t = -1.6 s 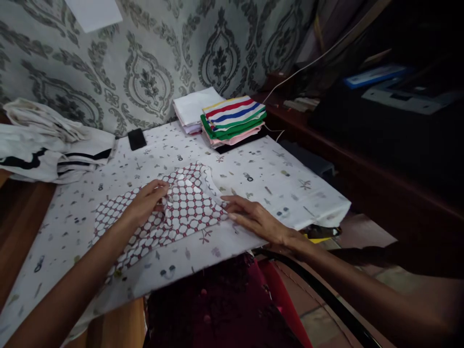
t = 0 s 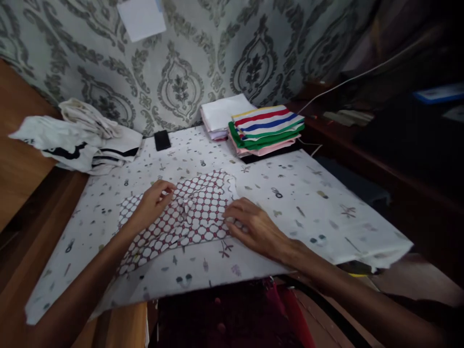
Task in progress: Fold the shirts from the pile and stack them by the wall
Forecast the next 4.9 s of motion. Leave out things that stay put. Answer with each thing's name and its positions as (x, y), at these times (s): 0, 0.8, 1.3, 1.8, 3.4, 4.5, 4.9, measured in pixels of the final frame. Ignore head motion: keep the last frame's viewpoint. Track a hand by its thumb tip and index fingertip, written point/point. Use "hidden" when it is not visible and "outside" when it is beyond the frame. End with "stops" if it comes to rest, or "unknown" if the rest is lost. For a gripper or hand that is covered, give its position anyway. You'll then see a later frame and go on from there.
left hand: (172, 193)/(176, 191) (115, 230)/(114, 234) (118, 237)/(120, 230) (120, 233)/(120, 226) (117, 235)/(113, 236) (118, 236)/(117, 233) (114, 235)/(113, 230)
right hand: (226, 220)/(222, 222) (189, 197)/(188, 199) (184, 205)/(185, 206) (183, 200)/(181, 204) (242, 223)/(249, 230) (217, 186)/(213, 186) (184, 222)/(175, 213)

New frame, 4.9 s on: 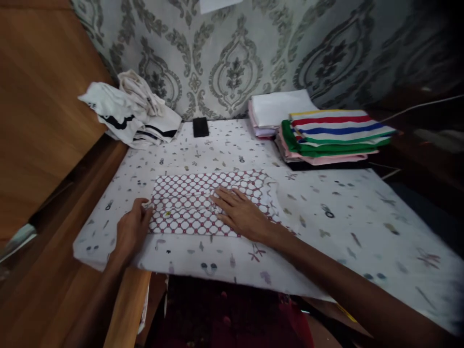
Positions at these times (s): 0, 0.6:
left hand: (150, 207)/(148, 202) (181, 234)/(176, 206)

